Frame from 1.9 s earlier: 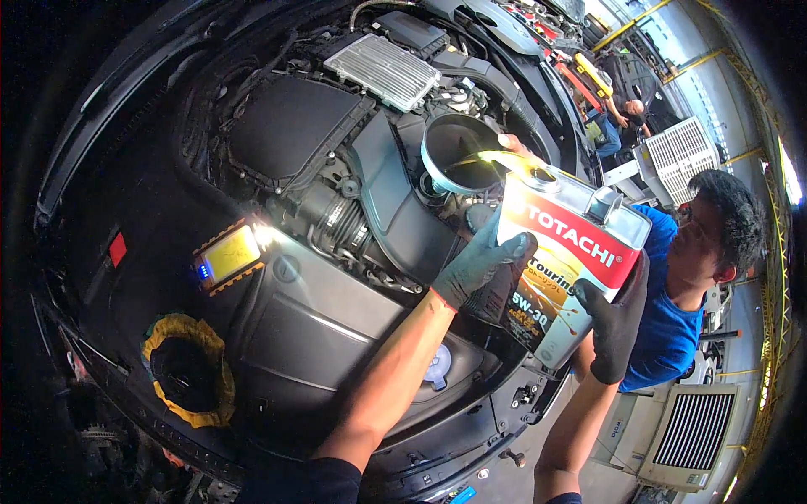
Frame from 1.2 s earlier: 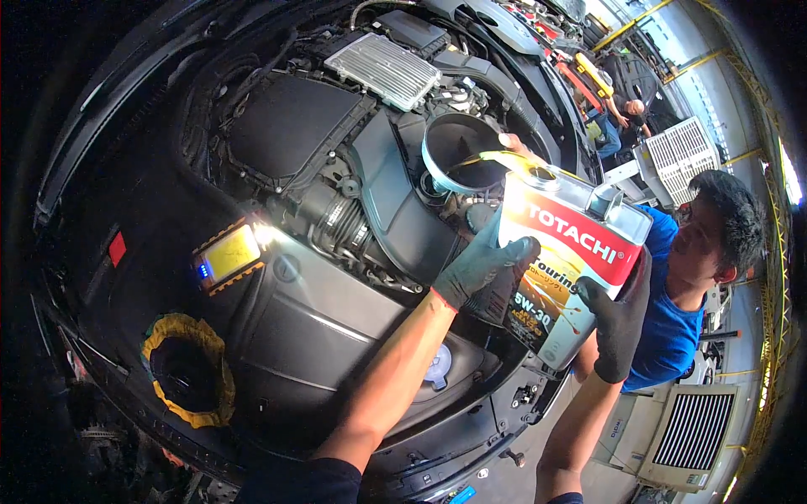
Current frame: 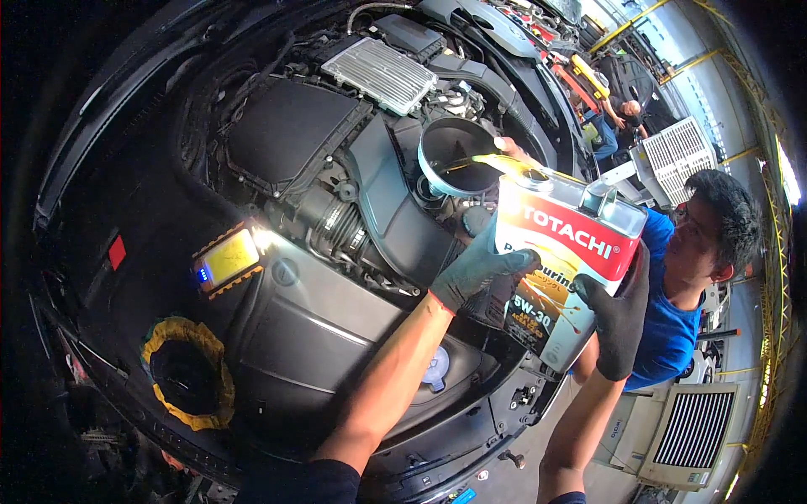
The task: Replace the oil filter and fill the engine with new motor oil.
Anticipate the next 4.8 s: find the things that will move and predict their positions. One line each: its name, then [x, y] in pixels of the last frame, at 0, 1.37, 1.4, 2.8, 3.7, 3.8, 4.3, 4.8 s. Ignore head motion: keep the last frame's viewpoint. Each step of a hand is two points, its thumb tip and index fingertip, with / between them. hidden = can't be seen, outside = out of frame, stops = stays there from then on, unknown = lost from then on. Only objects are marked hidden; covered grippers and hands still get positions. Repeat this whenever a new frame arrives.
right hand: [583, 280]/[624, 229] [584, 275]/[621, 219] [584, 275]/[621, 218] [582, 267]/[619, 216] [580, 264]/[618, 217] stops

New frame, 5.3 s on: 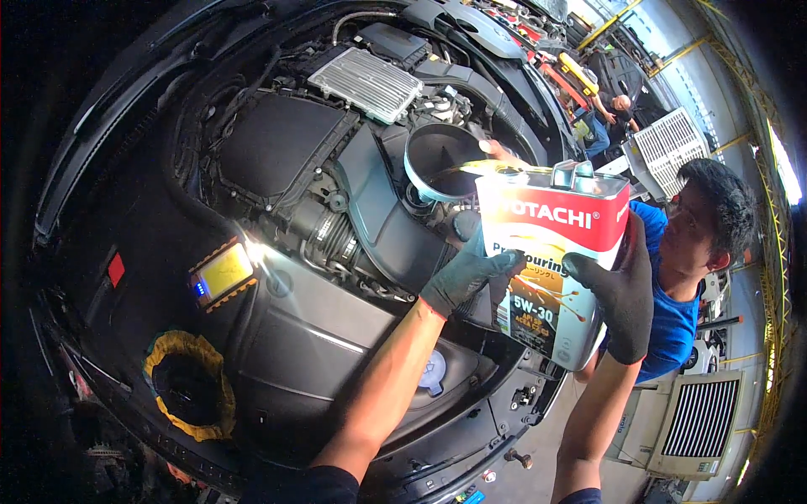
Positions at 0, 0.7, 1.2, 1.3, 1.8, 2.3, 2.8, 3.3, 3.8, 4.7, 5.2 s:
left hand: [516, 251]/[516, 220] [518, 252]/[518, 223] [517, 251]/[520, 225] [519, 252]/[521, 227] [520, 255]/[521, 228] [519, 254]/[522, 227] [522, 258]/[524, 234] [523, 263]/[528, 228] [523, 264]/[525, 228] [521, 257]/[519, 222] [532, 266]/[534, 226]
right hand: [571, 257]/[606, 207] [570, 257]/[605, 206] [571, 256]/[605, 202] [571, 255]/[606, 201] [573, 256]/[606, 199] [571, 250]/[604, 194] [573, 251]/[604, 194] [576, 247]/[604, 192] [574, 245]/[603, 193] [570, 240]/[599, 186] [581, 237]/[605, 186]

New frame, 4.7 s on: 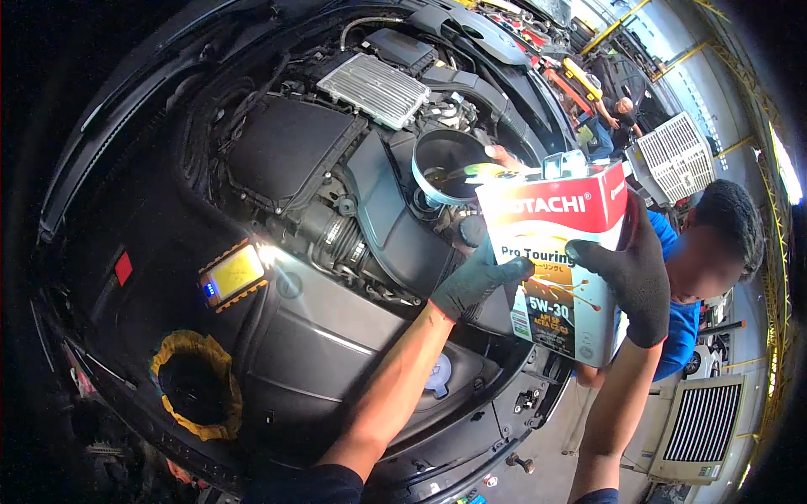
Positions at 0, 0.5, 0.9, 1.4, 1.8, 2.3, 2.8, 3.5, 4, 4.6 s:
left hand: [527, 262]/[525, 227] [537, 271]/[539, 232] [535, 269]/[534, 231] [531, 269]/[532, 230] [534, 271]/[534, 229] [536, 289]/[545, 230] stops
right hand: [574, 246]/[603, 192] [585, 242]/[608, 193] [584, 235]/[606, 190] [581, 233]/[602, 189] [583, 235]/[603, 187] [584, 233]/[604, 185] [583, 229]/[602, 182] [586, 225]/[603, 178] stops

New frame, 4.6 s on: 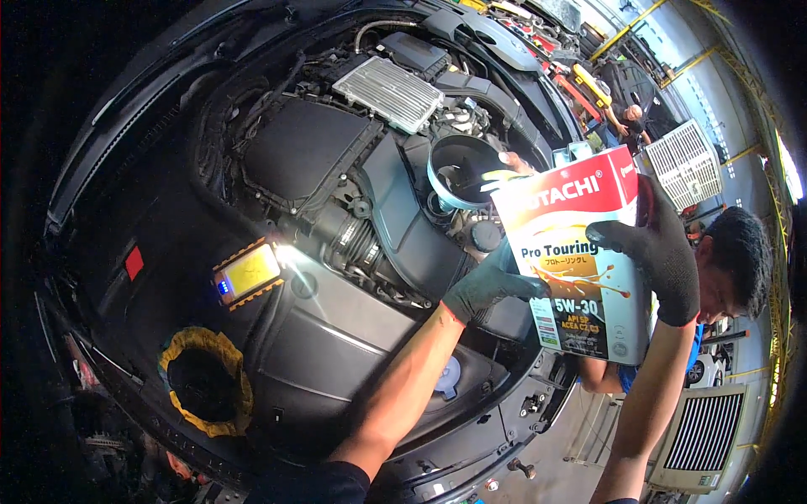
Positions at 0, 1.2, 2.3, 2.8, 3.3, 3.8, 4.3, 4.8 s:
Totachi motor oil can: [575, 251] [577, 250] [579, 246] [583, 244] [584, 240] [587, 237] stops
left hand: [546, 296]/[554, 235] [550, 289]/[557, 232] [548, 282]/[551, 236] [549, 284]/[551, 242] [546, 283]/[550, 241] stops
right hand: [602, 231]/[612, 185] [601, 224]/[614, 179] [603, 218]/[613, 180] [605, 218]/[613, 177] [605, 214]/[608, 176] [607, 209]/[610, 175] [608, 204]/[610, 172] [605, 200]/[609, 169]

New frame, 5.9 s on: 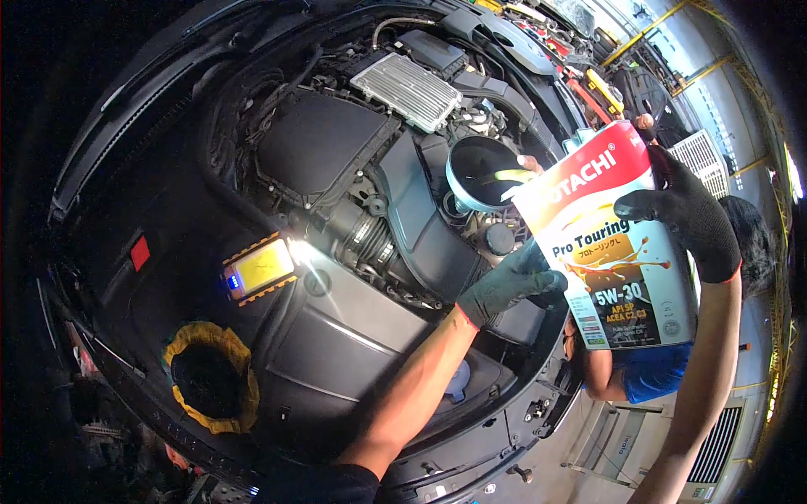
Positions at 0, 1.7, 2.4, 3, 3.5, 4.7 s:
Totachi motor oil can: [604, 233] [612, 225] [614, 220] [618, 217] [617, 215] [610, 221]
left hand: [557, 279]/[564, 254] [564, 263]/[570, 234] [536, 253]/[532, 255] [540, 274]/[524, 266] [538, 281]/[523, 276] [491, 233]/[439, 219]
right hand: [627, 199]/[623, 161] [626, 198]/[623, 149] [625, 199]/[625, 138] [627, 194]/[618, 132] stops

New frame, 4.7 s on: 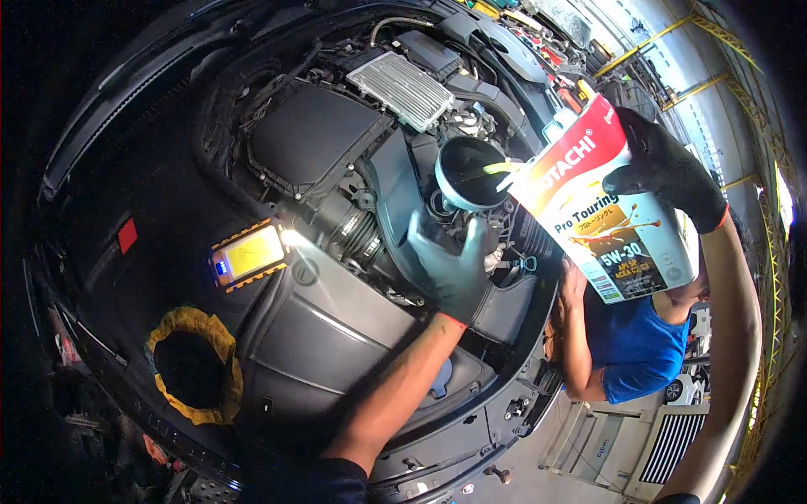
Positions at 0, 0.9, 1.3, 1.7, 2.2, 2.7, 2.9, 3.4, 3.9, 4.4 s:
Totachi motor oil can: [599, 204] [604, 200] [605, 199] [610, 195] [612, 193] [609, 185] [616, 184] [607, 155] [596, 138] [600, 152]
left hand: [482, 222]/[429, 211] [539, 273]/[542, 252] [532, 266]/[535, 246] [537, 266]/[537, 240] [536, 264]/[531, 233] [532, 261]/[520, 216] [542, 269]/[531, 219] [516, 240]/[489, 200] [516, 232]/[491, 199] [508, 228]/[486, 193]
right hand: [609, 183]/[602, 124] [610, 175]/[608, 125] [605, 176]/[606, 127] [610, 180]/[608, 124] [613, 183]/[605, 117] [617, 193]/[604, 96] [628, 200]/[613, 92] [620, 189]/[600, 79] [613, 183]/[589, 76] [604, 184]/[569, 113]

